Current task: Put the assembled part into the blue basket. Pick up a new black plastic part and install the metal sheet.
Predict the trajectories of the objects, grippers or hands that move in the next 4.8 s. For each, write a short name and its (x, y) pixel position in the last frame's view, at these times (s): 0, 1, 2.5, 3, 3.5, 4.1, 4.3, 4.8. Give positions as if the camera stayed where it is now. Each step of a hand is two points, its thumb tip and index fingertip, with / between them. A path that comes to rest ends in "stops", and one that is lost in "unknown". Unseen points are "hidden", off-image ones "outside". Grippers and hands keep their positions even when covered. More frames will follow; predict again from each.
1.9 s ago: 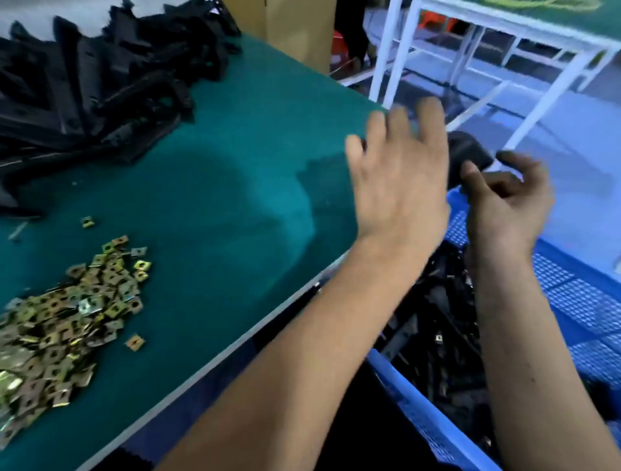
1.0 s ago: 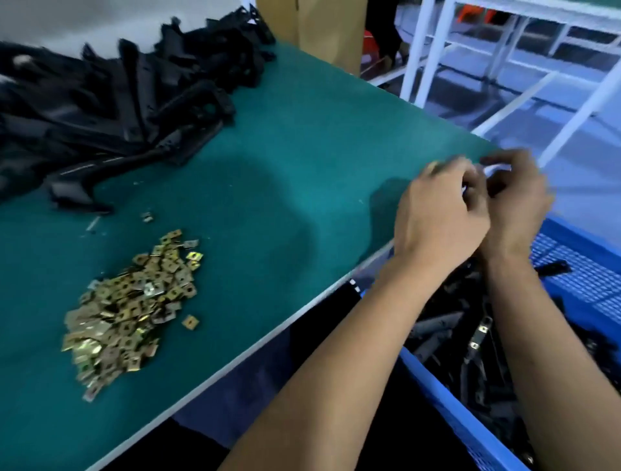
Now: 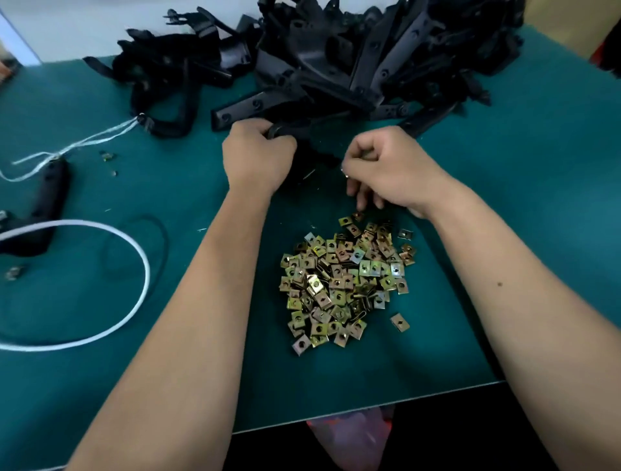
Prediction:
black plastic bracket: (304, 153) (230, 125) (282, 131) (284, 130) (294, 129) (289, 129) (278, 129) (281, 128)
brass metal clip: (345, 174) (336, 139) (306, 149) (302, 150) (301, 151) (297, 151) (286, 150) (288, 151)
left hand: (285, 146)/(281, 152) (259, 98)/(292, 106) (260, 98)/(305, 104) (261, 101)/(304, 103) (271, 95)/(314, 116) (269, 94)/(300, 113) (253, 97)/(286, 110) (257, 98)/(293, 112)
right hand: (347, 170)/(349, 177) (339, 149)/(331, 131) (310, 147)/(307, 153) (307, 147)/(305, 159) (303, 147)/(305, 160) (321, 184)/(331, 189) (340, 228)/(337, 221) (334, 216)/(338, 215)

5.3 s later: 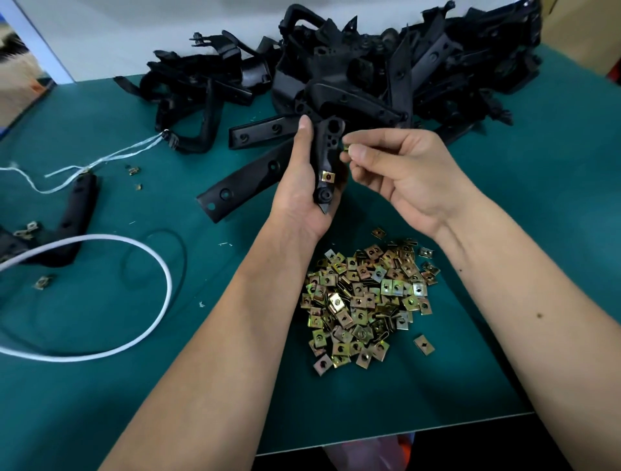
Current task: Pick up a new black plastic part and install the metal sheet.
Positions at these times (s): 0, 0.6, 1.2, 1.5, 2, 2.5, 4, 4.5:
left hand: (311, 120)/(349, 136) (324, 120)/(361, 148) (327, 123)/(358, 151) (326, 123)/(359, 148) (324, 123)/(359, 146) (327, 124)/(361, 149) (332, 121)/(360, 151) (330, 122)/(359, 146)
right hand: (353, 154)/(346, 147) (353, 146)/(348, 157) (350, 147)/(346, 156) (352, 147)/(346, 155) (352, 148)/(346, 153) (351, 148)/(346, 156) (354, 148)/(349, 154) (350, 145)/(356, 161)

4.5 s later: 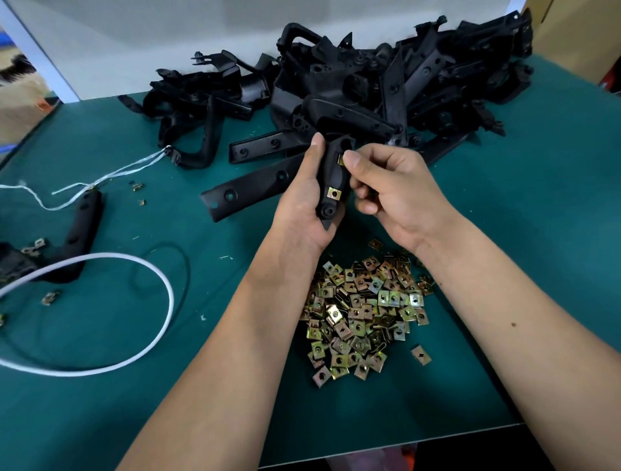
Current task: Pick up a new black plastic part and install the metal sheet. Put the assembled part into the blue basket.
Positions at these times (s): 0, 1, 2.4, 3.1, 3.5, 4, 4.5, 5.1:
black plastic bracket: (332, 173) (327, 172) (343, 176) (341, 181) (313, 163) outside outside hidden
brass metal clip: (342, 159) (343, 162) (353, 167) (348, 166) hidden hidden hidden hidden
left hand: (326, 138)/(355, 160) (320, 140)/(349, 158) (342, 141)/(356, 161) (345, 143)/(363, 171) (349, 135)/(340, 143) outside outside outside
right hand: (345, 160)/(352, 175) (347, 167)/(359, 152) (353, 171)/(366, 149) (357, 170)/(362, 171) (360, 163)/(377, 167) outside outside outside

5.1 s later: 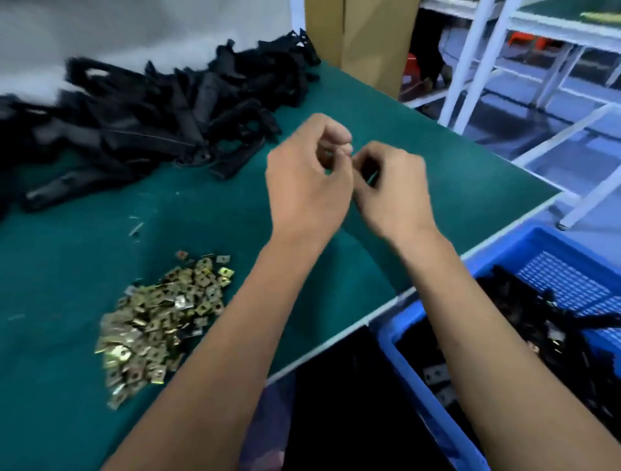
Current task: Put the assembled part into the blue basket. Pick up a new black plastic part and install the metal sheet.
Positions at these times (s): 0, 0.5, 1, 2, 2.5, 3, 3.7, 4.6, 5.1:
black plastic bracket: (78, 183) (78, 183) (61, 165) (134, 210) (132, 207) (146, 199) (142, 192) (133, 190) (131, 187)
brass metal clip: hidden hidden hidden (157, 195) (150, 200) (148, 198) (143, 194) (133, 192) (137, 192)
left hand: (334, 158)/(345, 148) (64, 207)/(67, 194) (59, 197)/(28, 173) (125, 220)/(117, 183) (146, 211)/(119, 181) (133, 218)/(125, 181) (135, 221)/(115, 176) (135, 217)/(109, 174) (127, 221)/(100, 166)
right hand: (347, 170)/(351, 177) (116, 201)/(122, 154) (67, 168)/(75, 159) (161, 203)/(151, 195) (144, 190)/(156, 207) (144, 188)/(154, 205) (139, 183)/(147, 201) (138, 191)/(137, 199) (142, 190)/(142, 198)

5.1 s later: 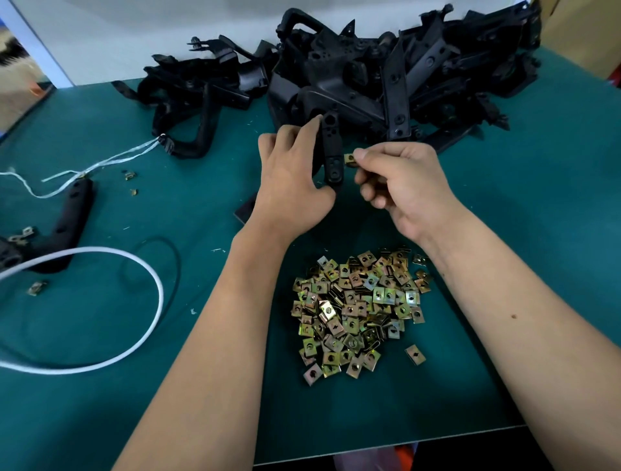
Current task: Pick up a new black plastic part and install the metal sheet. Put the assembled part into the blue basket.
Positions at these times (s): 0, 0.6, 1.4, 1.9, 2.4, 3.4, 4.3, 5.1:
black plastic bracket: (331, 151) (327, 151) (304, 153) (303, 159) (329, 162) (352, 167) outside outside
brass metal clip: (350, 159) (341, 161) (308, 163) (307, 169) (333, 175) (352, 181) hidden hidden
brass metal clip: hidden hidden hidden hidden (367, 154) (356, 149) hidden hidden
left hand: (323, 185)/(315, 123) (305, 186)/(305, 115) (284, 171)/(281, 120) (292, 185)/(283, 132) (333, 185)/(314, 144) (343, 199)/(335, 121) unknown
right hand: (355, 158)/(353, 167) (345, 159)/(347, 171) (322, 205)/(332, 215) (331, 204)/(329, 204) (368, 136)/(366, 160) (368, 143)/(362, 158) outside outside

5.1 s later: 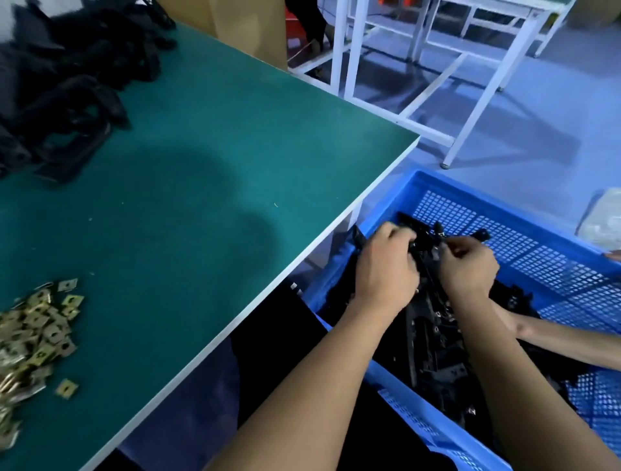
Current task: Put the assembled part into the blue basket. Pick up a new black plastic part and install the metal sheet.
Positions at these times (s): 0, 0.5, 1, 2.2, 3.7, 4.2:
left hand: (403, 253)/(412, 236) (39, 137)/(32, 104) outside outside outside outside
right hand: (445, 244)/(443, 245) (79, 162)/(85, 174) outside outside outside outside

